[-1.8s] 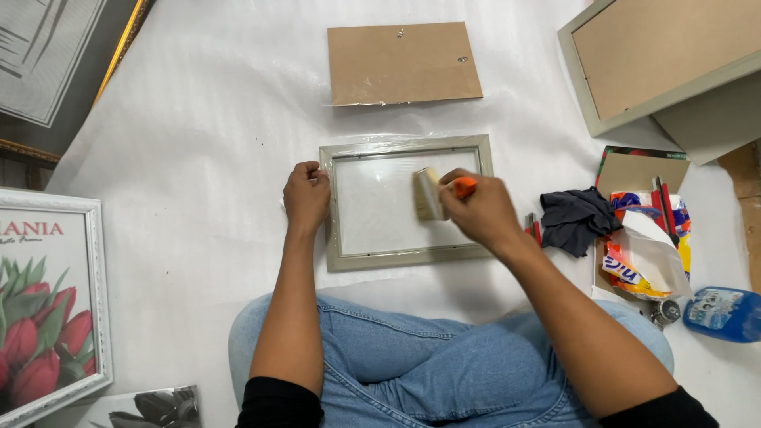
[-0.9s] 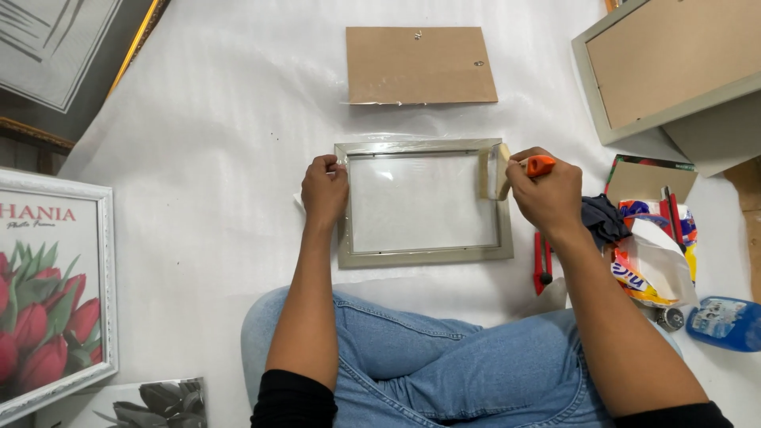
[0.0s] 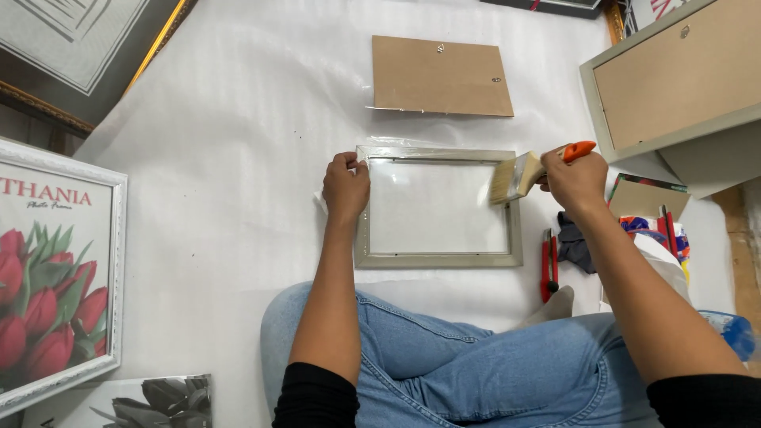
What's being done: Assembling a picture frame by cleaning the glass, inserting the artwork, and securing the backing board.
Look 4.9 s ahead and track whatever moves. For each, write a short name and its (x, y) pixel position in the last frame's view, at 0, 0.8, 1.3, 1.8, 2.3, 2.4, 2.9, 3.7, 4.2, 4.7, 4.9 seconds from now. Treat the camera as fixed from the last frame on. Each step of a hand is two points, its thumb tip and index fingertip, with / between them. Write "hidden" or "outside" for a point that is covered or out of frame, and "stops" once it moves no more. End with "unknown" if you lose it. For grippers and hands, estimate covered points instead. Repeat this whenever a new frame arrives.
wide paintbrush with orange-tipped handle: (533, 170) (385, 218) (530, 213) (540, 187) (534, 183) (528, 189) (403, 183) (541, 185) (576, 152) (558, 166) (556, 170)
right hand: (547, 160)/(551, 166) (390, 219)/(390, 216) (533, 211)/(533, 208) (553, 181)/(550, 179) (540, 182)/(539, 179) (530, 185)/(531, 184) (413, 177)/(409, 176) (541, 185)/(543, 179) (560, 169)/(559, 157) (534, 210)/(545, 176) (520, 209)/(539, 178)

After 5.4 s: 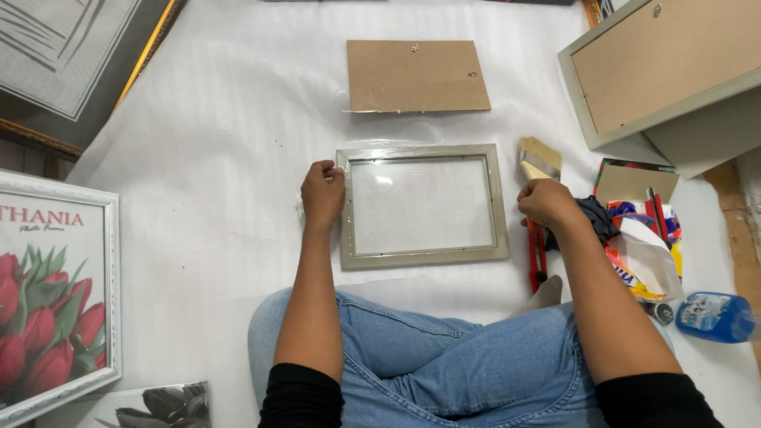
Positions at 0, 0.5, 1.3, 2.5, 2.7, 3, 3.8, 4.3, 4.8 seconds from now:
left hand: (340, 173)/(333, 166) (339, 173)/(333, 166) (340, 173)/(333, 167) (339, 176)/(316, 151) (338, 177)/(311, 154) (334, 172)/(299, 155) (316, 167)/(282, 165) stops
right hand: (528, 209)/(523, 204) (530, 207)/(528, 195) (528, 203)/(524, 186) (352, 413)/(304, 391) (357, 421)/(331, 426) (356, 410)/(316, 401) outside/(328, 416) outside/(335, 415) outside/(347, 418)

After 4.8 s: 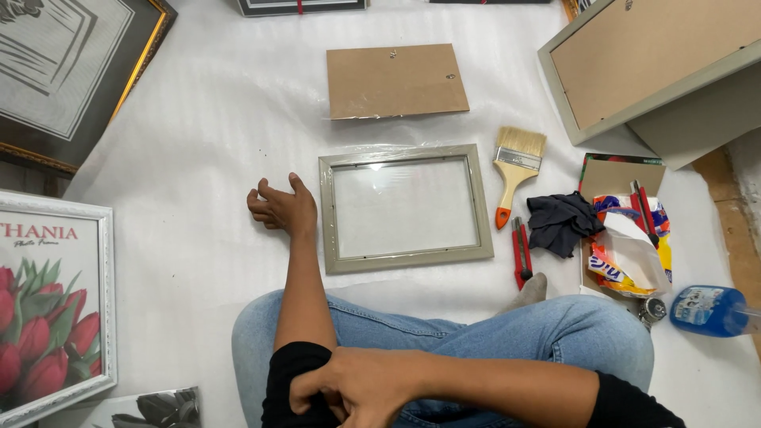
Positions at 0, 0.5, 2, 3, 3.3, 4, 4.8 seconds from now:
left hand: (295, 176)/(266, 181) (296, 174)/(268, 177) (327, 182)/(312, 172) (330, 198)/(314, 180) (372, 236)/(369, 220) (375, 280)/(380, 267) (200, 410)/(153, 414)
right hand: outside/(312, 419) outside/(286, 414) (471, 204)/(479, 192) (437, 228)/(441, 210) (429, 255)/(426, 236) (384, 298)/(387, 278) (350, 310)/(355, 312)

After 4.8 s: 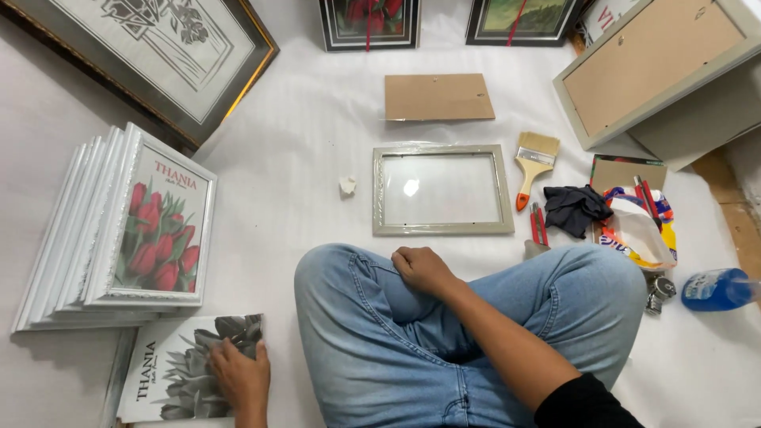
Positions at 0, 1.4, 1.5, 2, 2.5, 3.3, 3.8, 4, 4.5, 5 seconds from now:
black-and-white tulip print sheet with white back: (193, 367) (193, 367) (193, 367) (180, 366) (197, 359) (182, 375) (176, 382) stops
left hand: (260, 344)/(224, 342) (257, 367)/(227, 365) (253, 367)/(230, 363) (226, 375)/(223, 383) (227, 319)/(211, 327) (234, 352)/(232, 366) (260, 353)/(230, 356) (271, 355)/(240, 349) (259, 354)/(238, 352) (248, 355)/(236, 352)
right hand: (395, 256)/(397, 265) (395, 260)/(395, 265) (394, 260)/(395, 265) (394, 260)/(395, 266) (394, 258)/(395, 264) (235, 347)/(239, 340) (238, 347)/(254, 326) (256, 336)/(256, 328) (242, 335)/(249, 329) (253, 342)/(250, 339)

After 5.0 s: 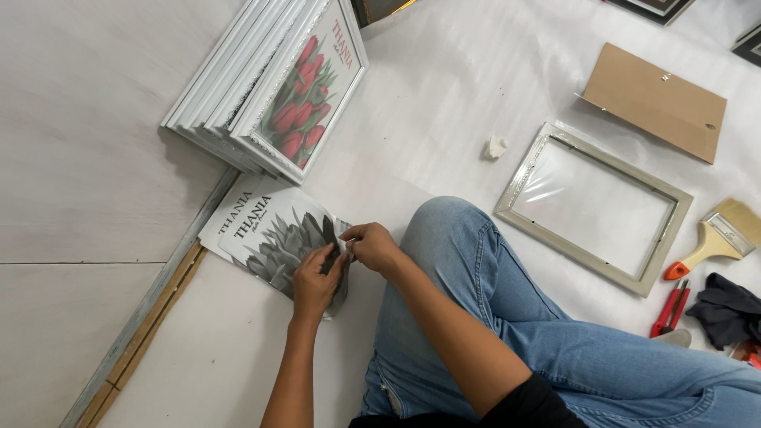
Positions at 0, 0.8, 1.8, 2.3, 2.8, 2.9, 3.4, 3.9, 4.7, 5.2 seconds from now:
black-and-white tulip print sheet with white back: (281, 241) (385, 210) (726, 161) (668, 197) (650, 203) (651, 204) (653, 200) (647, 204) stops
left hand: (344, 256)/(334, 246) (400, 248)/(401, 233) (626, 107)/(623, 110) (596, 153)/(586, 151) (589, 151)/(582, 150) (590, 151)/(583, 150) (591, 169)/(570, 139) (585, 166)/(567, 134) (628, 233)/(633, 188) (604, 221)/(614, 172)
right hand: (349, 245)/(345, 240) (397, 222)/(385, 205) outside (703, 238)/(707, 250) (690, 261)/(685, 267) (690, 262)/(684, 268) (692, 256)/(684, 265) (689, 258)/(680, 269) (674, 223)/(682, 216) (675, 245)/(712, 222)

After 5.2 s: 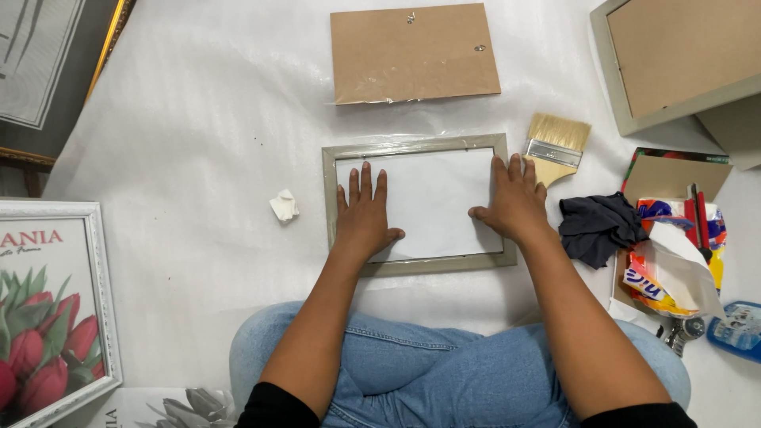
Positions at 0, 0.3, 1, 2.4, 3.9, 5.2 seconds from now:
wide paintbrush with orange-tipped handle: (549, 168) (549, 168) (549, 168) (545, 175) (544, 130) (495, 178)
left hand: (401, 234)/(381, 173) (398, 242)/(380, 175) (397, 249)/(380, 177) (362, 210)/(326, 151) (361, 237)/(335, 231) (347, 236)/(336, 224)
right hand: (476, 212)/(498, 160) (478, 217)/(497, 161) (480, 217)/(496, 163) (530, 207)/(559, 187) (553, 136)/(551, 110) (510, 169)/(503, 168)

